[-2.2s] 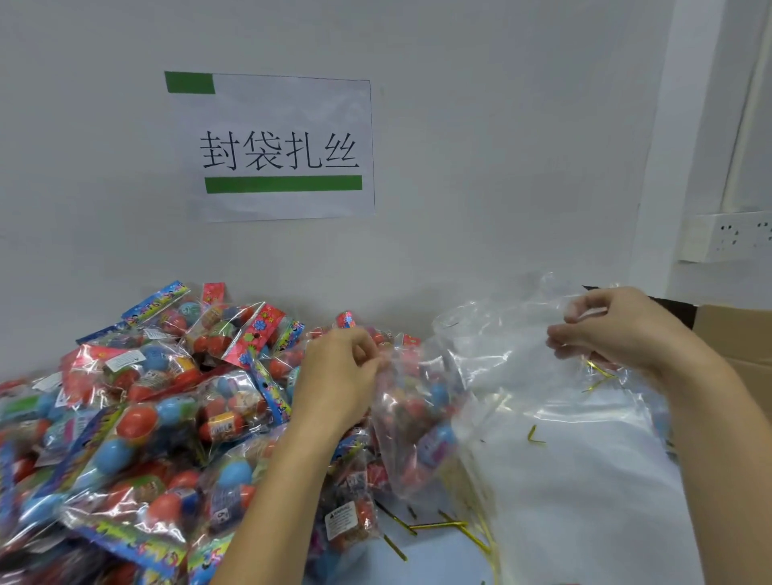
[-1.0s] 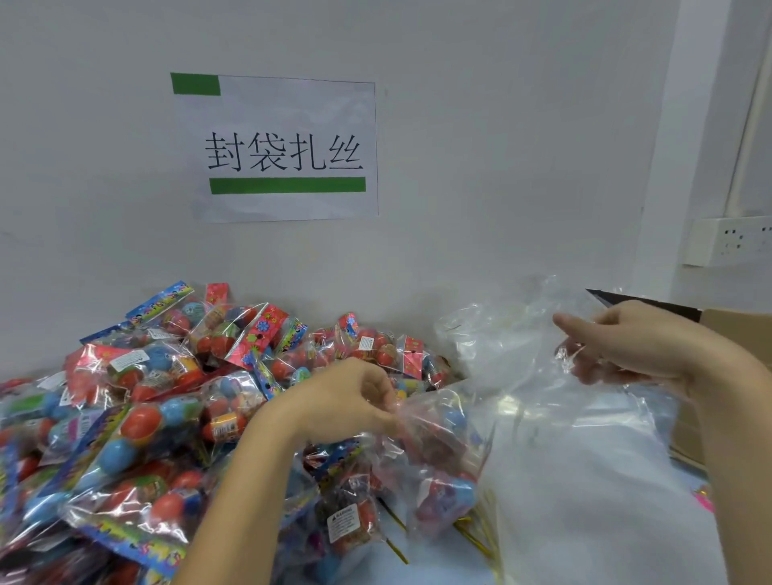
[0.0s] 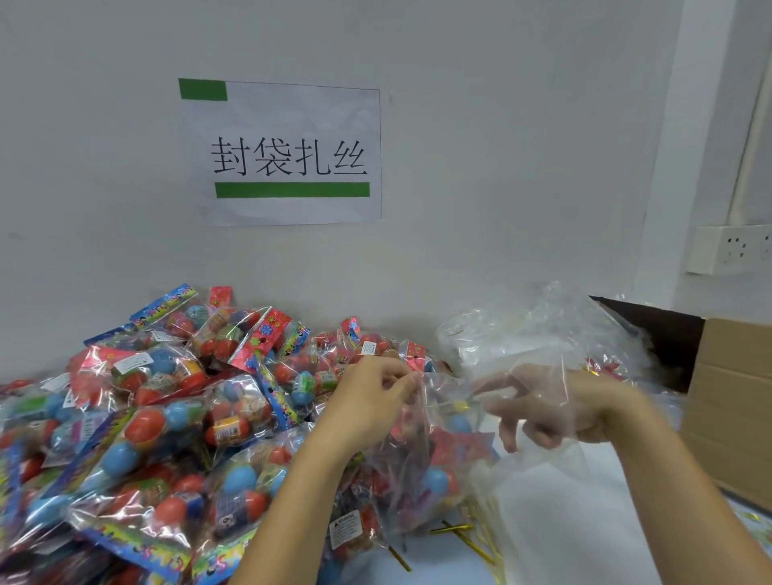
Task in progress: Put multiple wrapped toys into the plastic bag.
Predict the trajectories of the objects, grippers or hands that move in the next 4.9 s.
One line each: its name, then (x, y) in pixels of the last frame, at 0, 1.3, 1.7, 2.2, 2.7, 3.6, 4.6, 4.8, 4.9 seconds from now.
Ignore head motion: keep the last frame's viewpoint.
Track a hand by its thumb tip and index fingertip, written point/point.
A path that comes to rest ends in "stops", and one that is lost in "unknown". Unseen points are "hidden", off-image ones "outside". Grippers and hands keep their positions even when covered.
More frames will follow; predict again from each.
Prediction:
clear plastic bag: (458, 440) (463, 446) (462, 445) (444, 443) (460, 430) (471, 493) stops
wrapped toy egg pack with blue header: (224, 335) (224, 335) (224, 335) (224, 335) (224, 335) (223, 338) (416, 328) (456, 333) (461, 334)
left hand: (417, 369)/(423, 393) (400, 369)/(408, 390) (407, 366)/(431, 381) (407, 388)/(408, 411) (405, 382)/(409, 406) (277, 367)/(261, 346) (410, 344)/(426, 310) (373, 349)/(389, 325) (369, 394)/(382, 359)
right hand: (479, 409)/(462, 407) (441, 461)/(440, 462) (458, 446)/(432, 444) (467, 443)/(448, 448) (544, 398)/(520, 412) (416, 341)/(380, 328) (411, 321)/(400, 342) (460, 319)/(459, 350) (466, 321)/(464, 348)

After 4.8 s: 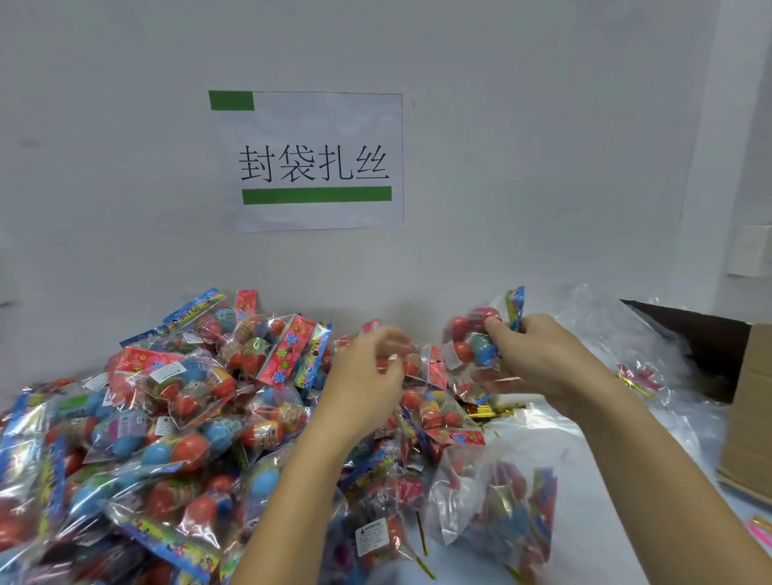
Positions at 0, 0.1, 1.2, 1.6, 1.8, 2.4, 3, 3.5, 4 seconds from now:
clear plastic bag: (497, 502) (497, 502) (497, 502) (497, 502) (497, 502) (497, 502) (497, 502) (535, 499) (475, 450)
wrapped toy egg pack with blue header: (482, 338) (487, 339) (467, 341) (473, 330) (459, 312) (470, 306) (628, 299) (726, 338) (608, 334)
wrapped toy egg pack with blue-yellow header: hidden hidden (452, 329) (461, 324) (463, 322) (457, 310) (610, 309) (701, 351) (595, 354)
left hand: (397, 353)/(412, 329) (393, 399)/(405, 363) (453, 348)/(465, 315) (474, 351)/(448, 299) (437, 303)/(409, 278) (427, 294)/(413, 280) (518, 335)/(494, 311) (524, 429)/(544, 445) (439, 394)/(512, 349)
right hand: (486, 324)/(485, 354) (492, 325)/(490, 353) (477, 292)/(444, 326) (460, 306)/(451, 334) (465, 299)/(453, 327) (454, 292)/(441, 303) (589, 298)/(578, 292) (681, 334)/(662, 327) (597, 348)/(576, 333)

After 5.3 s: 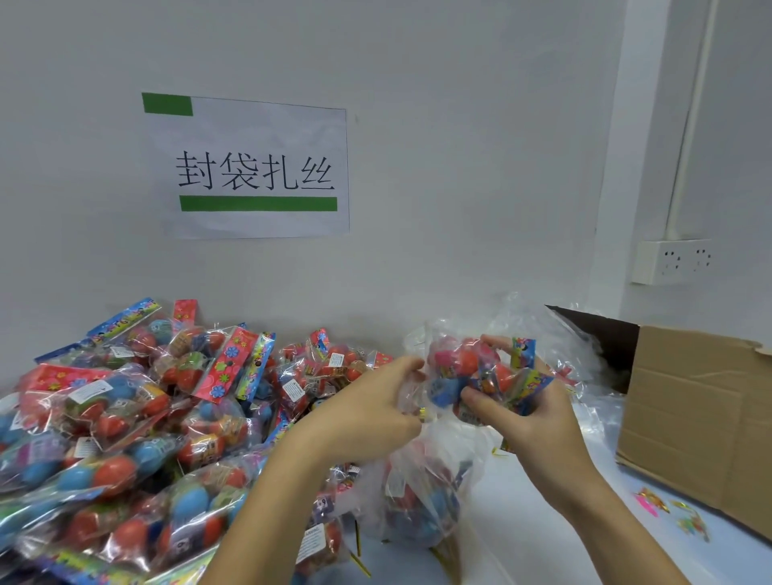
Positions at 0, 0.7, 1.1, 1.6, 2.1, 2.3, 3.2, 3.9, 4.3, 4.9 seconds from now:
clear plastic bag: (422, 470) (405, 482) (400, 498) (409, 504) (400, 445) (443, 481) (440, 465) (432, 459) (436, 476) (410, 440)
wrapped toy egg pack with blue header: (482, 367) (471, 400) hidden hidden hidden hidden hidden hidden hidden hidden
wrapped toy egg pack with blue-yellow header: (482, 384) (464, 412) (459, 435) (468, 422) (418, 427) (425, 430) (452, 440) (434, 435) (427, 431) (413, 424)
left hand: (413, 411)/(431, 353) (410, 396)/(438, 336) (416, 420)/(463, 354) (443, 421)/(495, 357) (497, 442)/(566, 369) (503, 388)/(517, 352) (477, 394)/(484, 393) (405, 397)/(413, 382) (503, 429)/(510, 424) (541, 423)/(547, 439)
right hand: (464, 393)/(472, 357) (447, 402)/(444, 400) (433, 402)/(417, 420) (442, 413)/(436, 439) (536, 348)/(462, 379) (466, 400)/(443, 407) (443, 433)/(427, 430) (443, 408)/(438, 420) (455, 432)/(438, 418) (470, 394)/(487, 434)

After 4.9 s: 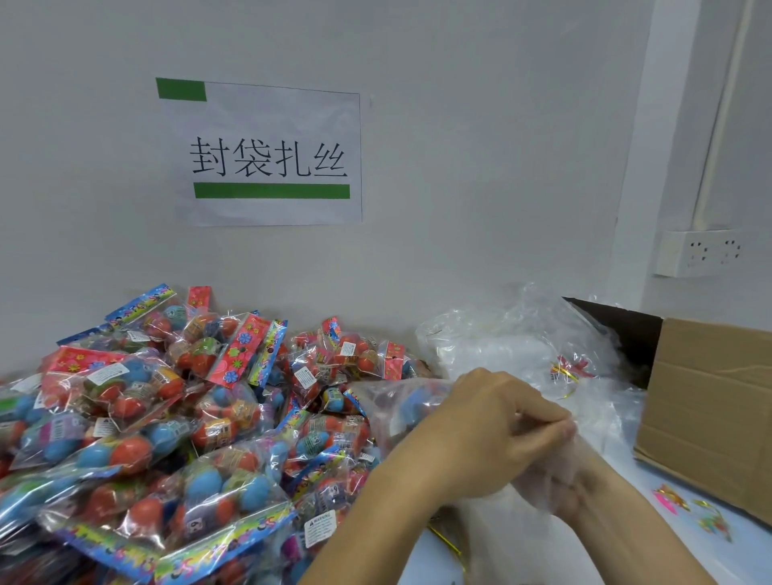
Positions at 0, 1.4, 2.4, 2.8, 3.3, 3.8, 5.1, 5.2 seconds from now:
clear plastic bag: (422, 428) (441, 436) (429, 419) (420, 393) (432, 404) (428, 413) (419, 458) (420, 457)
wrapped toy egg pack with blue-yellow header: (425, 413) (447, 439) (432, 431) (430, 399) (441, 418) (434, 441) (426, 475) (426, 475)
left hand: (558, 414)/(564, 431) (405, 407)/(419, 396) (389, 286)/(386, 320) (350, 314)/(353, 311) (354, 317)/(355, 314) (348, 318)/(356, 307) (350, 348)/(364, 323) (345, 346)/(359, 321)
right hand: (484, 383)/(501, 424) (497, 383)/(473, 383) (492, 332)/(472, 323) (498, 296)/(481, 281) (511, 290)/(496, 277) (505, 295)/(489, 289) (407, 425)/(402, 441) (408, 413)/(404, 431)

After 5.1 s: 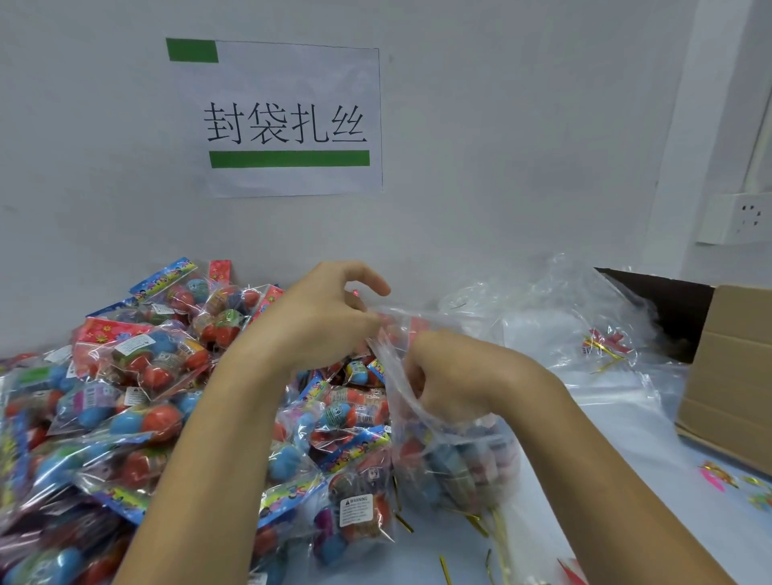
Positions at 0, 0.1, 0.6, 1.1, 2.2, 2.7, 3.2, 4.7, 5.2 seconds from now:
wrapped toy egg pack with blue-yellow header: (458, 446) (459, 446) (458, 445) (456, 440) (463, 441) (464, 438) (473, 434) (474, 443) (474, 445)
left hand: (378, 316)/(392, 290) (372, 314)/(386, 288) (376, 310)/(391, 284) (375, 306)/(391, 280) (398, 304)/(418, 277) (406, 314)/(427, 286) (406, 307)/(422, 282) (386, 305)/(408, 276) (387, 307)/(411, 278)
right hand: (437, 396)/(434, 411) (438, 384)/(434, 402) (449, 398)/(438, 398) (463, 375)/(462, 373) (494, 375)/(495, 389) (499, 385)/(500, 390) (498, 360)/(504, 371) (442, 375)/(455, 391) (450, 372)/(455, 384)

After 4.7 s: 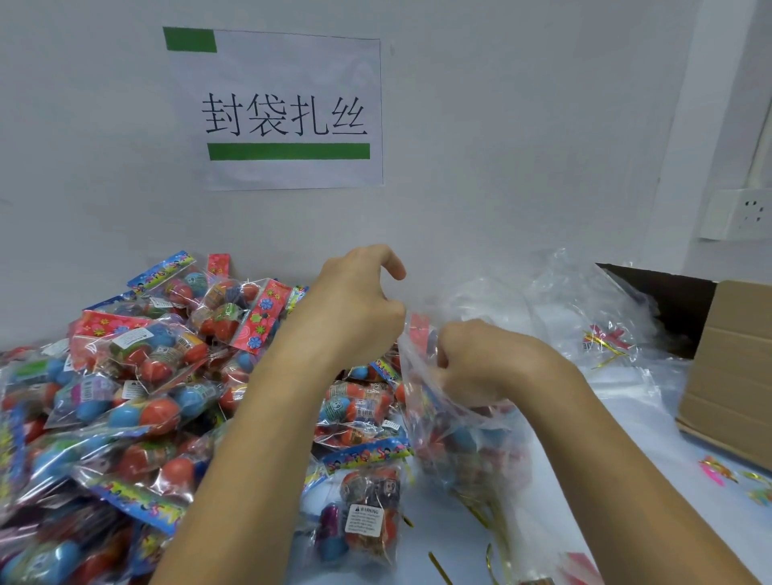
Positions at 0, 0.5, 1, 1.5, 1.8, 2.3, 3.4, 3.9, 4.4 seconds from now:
clear plastic bag: (466, 422) (466, 423) (466, 415) (473, 397) (475, 392) (476, 388) (468, 386) (464, 387) (471, 392)
wrapped toy egg pack with blue-yellow header: (474, 438) (475, 439) (473, 433) (478, 434) (480, 437) (485, 426) (478, 431) stops
left hand: (387, 298)/(409, 269) (388, 301)/(412, 272) (385, 289)/(403, 267) (380, 283)/(385, 276) (410, 279)/(371, 283) (408, 310)/(419, 324) (459, 403)/(427, 325) (429, 332)/(407, 283) (451, 325)/(429, 312)
right hand: (442, 370)/(455, 385) (450, 366)/(455, 378) (452, 351)/(458, 368) (487, 259)/(469, 261) (524, 269)/(525, 255) (524, 302)/(519, 315) (522, 403)/(500, 321) (521, 319)/(523, 299) (520, 312)/(523, 316)

